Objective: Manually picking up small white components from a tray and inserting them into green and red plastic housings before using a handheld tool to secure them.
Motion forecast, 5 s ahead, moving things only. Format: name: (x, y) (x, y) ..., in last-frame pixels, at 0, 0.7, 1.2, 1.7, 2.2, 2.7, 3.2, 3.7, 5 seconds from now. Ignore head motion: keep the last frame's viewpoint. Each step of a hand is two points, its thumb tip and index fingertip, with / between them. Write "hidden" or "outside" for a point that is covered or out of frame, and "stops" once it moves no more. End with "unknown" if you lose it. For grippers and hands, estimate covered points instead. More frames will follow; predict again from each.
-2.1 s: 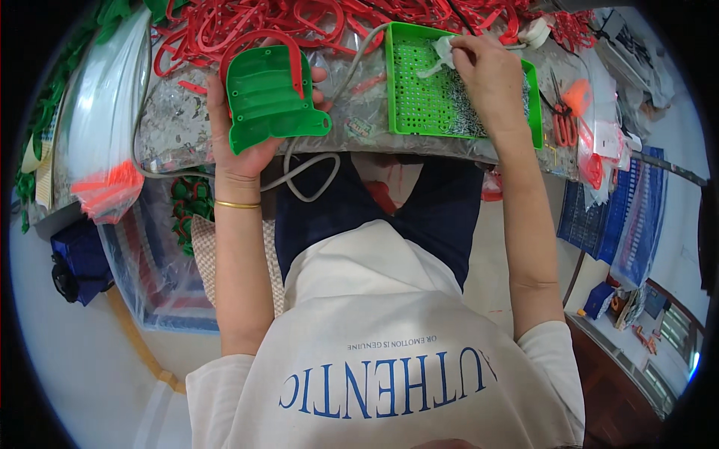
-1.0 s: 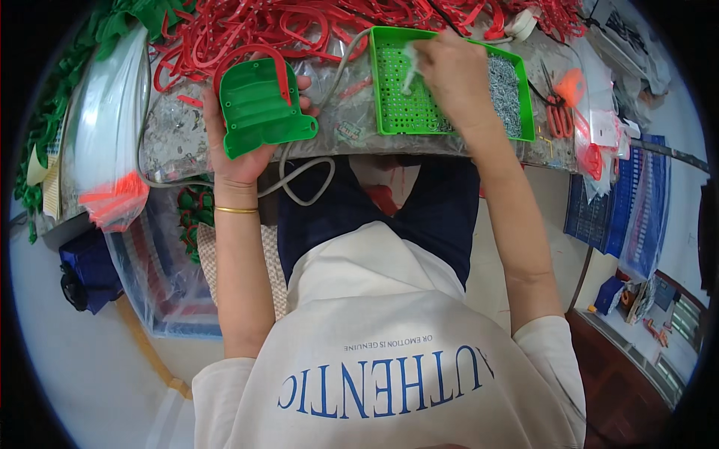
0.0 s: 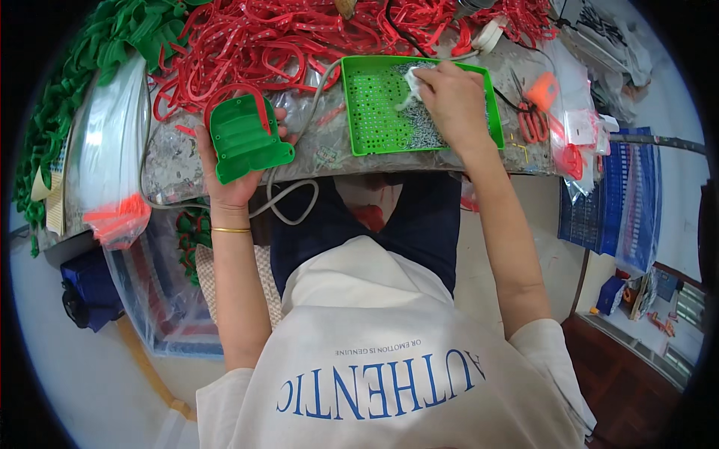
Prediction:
crumpled white tissue: (413, 85) (396, 138) (464, 109) (463, 120) stops
green plastic toy jaw housing: (246, 138) (242, 139) (248, 133) (316, 171) (357, 182) (371, 178) (367, 178) (368, 181) (360, 208)
red U-shaped teeth piece: (236, 91) (238, 89) (235, 85) (303, 104) (363, 82) (365, 133) (386, 139) (376, 137) (357, 169)
left hand: (192, 128)/(248, 92) (191, 126)/(249, 91) (193, 123)/(244, 86) (250, 140)/(330, 112) (325, 184)/(359, 136) (343, 179)/(360, 138) (367, 210)/(349, 124) (377, 209)/(345, 122) (327, 211)/(358, 153)
right hand: (419, 82)/(416, 74) (412, 137)/(401, 134) (479, 88)/(480, 82) (342, 119)/(338, 110) (394, 100)/(393, 94) (403, 153)/(402, 141) (403, 142)/(399, 138) (397, 144)/(394, 139) (535, 15)/(553, 11)

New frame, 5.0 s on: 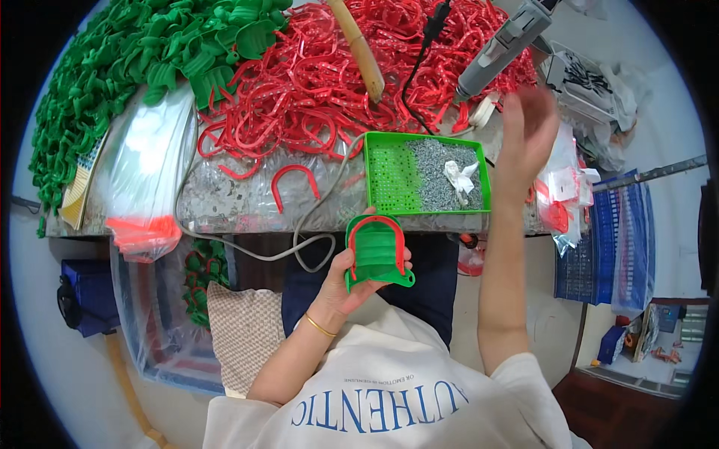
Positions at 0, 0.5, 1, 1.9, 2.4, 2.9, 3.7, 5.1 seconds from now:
green plastic toy jaw housing: (376, 253) (400, 253) (395, 253) (393, 252) (393, 253) (393, 252) (396, 254) (390, 253)
red U-shaped teeth piece: (376, 221) (400, 221) (396, 223) stops
gray electric screwdriver: (502, 49) (519, 116) (481, 142) (461, 146) (459, 147) (478, 166) (477, 188) (462, 151)
left hand: (352, 250)/(376, 210) (373, 239)/(406, 213) (369, 240)/(401, 221) (367, 236)/(412, 238) (366, 237)/(409, 236) (365, 236)/(411, 236) (369, 238)/(405, 223) (362, 236)/(405, 238)
right hand: (515, 96)/(530, 88) (537, 109)/(490, 95) (434, 129)/(442, 126) (415, 138)/(422, 137) (409, 145)/(412, 156) (436, 153)/(441, 147) (433, 169)/(441, 169) (415, 147)/(413, 157)

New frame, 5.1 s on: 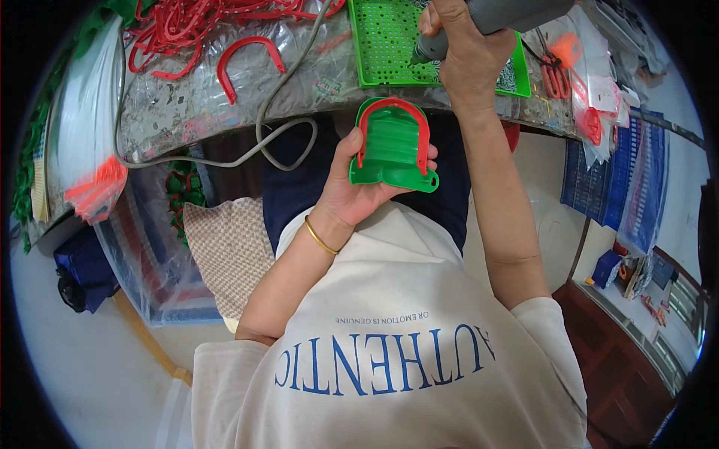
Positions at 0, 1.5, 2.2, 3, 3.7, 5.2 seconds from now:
green plastic toy jaw housing: (392, 144) (388, 138) (395, 150) (384, 144) (391, 142) (125, 78)
red U-shaped teeth piece: (393, 103) (389, 94) (396, 108) (385, 103) (366, 99) (105, 48)
gray electric screwdriver: (500, 13) (564, 139) (587, 53) (480, 4) (514, 88) hidden
left hand: (350, 122)/(411, 123) (341, 126)/(405, 116) (359, 137)/(417, 130) (330, 125)/(408, 126) (337, 114)/(403, 110) (70, 99)/(106, 56)
right hand: outside/(423, 12) (508, 99)/(501, 94) (535, 14)/(520, 2) outside (420, 37)/(414, 44) unknown

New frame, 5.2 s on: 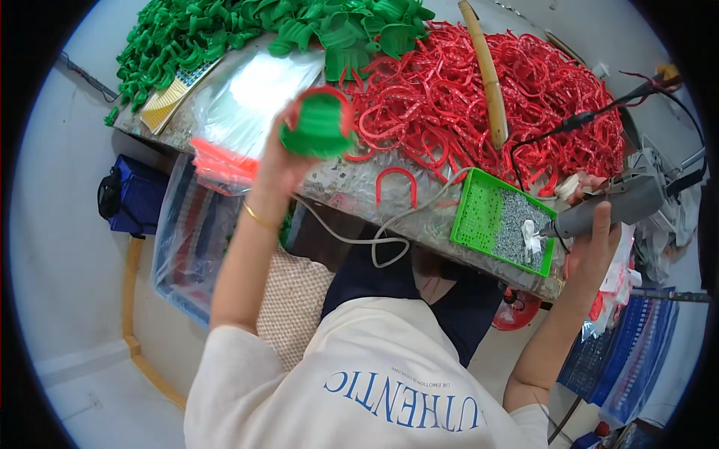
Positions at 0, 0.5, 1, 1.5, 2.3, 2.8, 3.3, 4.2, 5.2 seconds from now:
green plastic toy jaw housing: (318, 125) (300, 91) stops
red U-shaped teeth piece: (325, 92) (299, 75) stops
gray electric screwdriver: (610, 207) (611, 193) (580, 173) stops
green plastic toy jaw housing: hidden hidden hidden (360, 65) (432, 217) (379, 238) (356, 225) (407, 246) (417, 257)
red U-shaped teeth piece: (397, 173) (397, 173) (397, 173) (397, 173) (397, 173) (397, 173) (395, 153) (426, 217) (425, 225)
left hand: (289, 101)/(321, 97) (304, 56)/(293, 43) (338, 52)/(343, 49) (335, 63)/(339, 51) (398, 240)/(401, 191) (349, 229)/(392, 220) (326, 219)/(366, 205) (399, 263)/(404, 207) (420, 270)/(410, 214)
right hand: (600, 204)/(592, 178) (620, 206)/(621, 190) (625, 226)/(628, 202) (488, 194)/(502, 167) (436, 195)/(420, 178) (406, 203)/(405, 192) (415, 176)/(422, 168) (434, 232)/(431, 228) (440, 245)/(441, 240)

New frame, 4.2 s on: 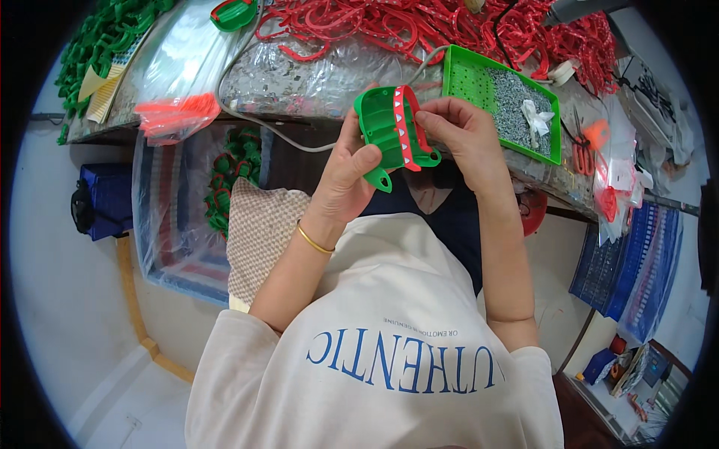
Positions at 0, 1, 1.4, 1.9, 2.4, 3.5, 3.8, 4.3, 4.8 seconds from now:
gray electric screwdriver: (584, 7) (584, 7) (584, 7) (584, 7) (584, 7) (631, 71) (646, 75) (593, 67) (548, 71)
green plastic toy jaw housing: (388, 131) (404, 147) (426, 165) (425, 165) (434, 170) (460, 180) (476, 173) (465, 172) (462, 163)
red U-shaped teeth piece: (406, 101) (407, 111) (429, 126) (430, 132) (444, 135) (465, 144) (482, 134) (471, 135) (468, 128)
left hand: (379, 147)/(375, 92) (410, 158)/(384, 100) (401, 154)/(435, 123) (401, 157)/(429, 124) (410, 157)/(441, 131) (437, 162)/(479, 166) (454, 147)/(494, 162) (444, 150)/(480, 152) (439, 141)/(471, 138)
right hand: (419, 114)/(415, 112) (430, 132)/(430, 128) (454, 155)/(453, 132) (458, 153)/(458, 137) (651, 87)/(647, 73) (632, 107)/(594, 47) (656, 130)/(616, 71) (548, 44)/(548, 33) (503, 56)/(509, 51)

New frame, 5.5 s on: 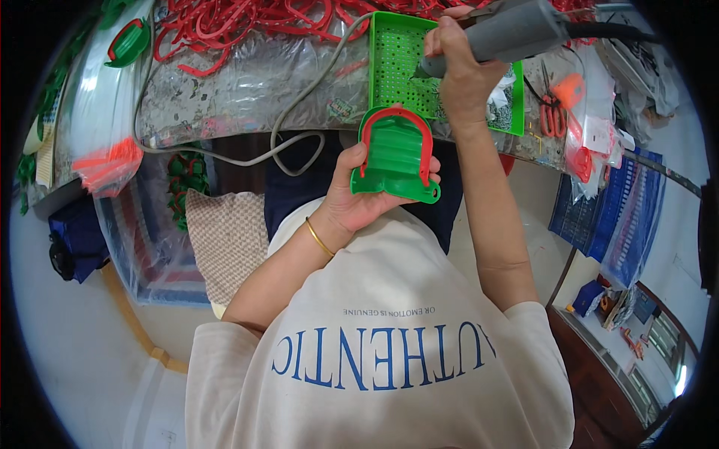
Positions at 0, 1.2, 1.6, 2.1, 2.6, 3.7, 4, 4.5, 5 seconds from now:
gray electric screwdriver: (502, 36) (543, 85) (560, 69) (497, 45) (501, 49) (546, 128) (548, 144) (528, 59) (490, 45)
green plastic toy jaw housing: (395, 156) (397, 158) (391, 166) (383, 156) (381, 156) (373, 149) (373, 152) (350, 148) (339, 144)
red U-shaped teeth piece: (398, 113) (400, 115) (397, 123) (386, 113) (382, 114) (374, 104) (373, 108) (348, 104) (339, 101)
left hand: (360, 140)/(407, 116) (363, 144)/(420, 129) (356, 153)/(409, 122) (344, 143)/(395, 113) (343, 145)/(390, 111) (328, 137)/(391, 124) (333, 140)/(387, 127) (302, 142)/(370, 118) (285, 138)/(361, 117)
right hand: (444, 20)/(453, 12) (474, 58)/(471, 33) (501, 35)/(503, 16) (433, 33)/(445, 25) (429, 40)/(428, 46) (462, 112)/(468, 93) (466, 141)/(457, 114) (457, 42)/(461, 31) (426, 35)/(437, 30)

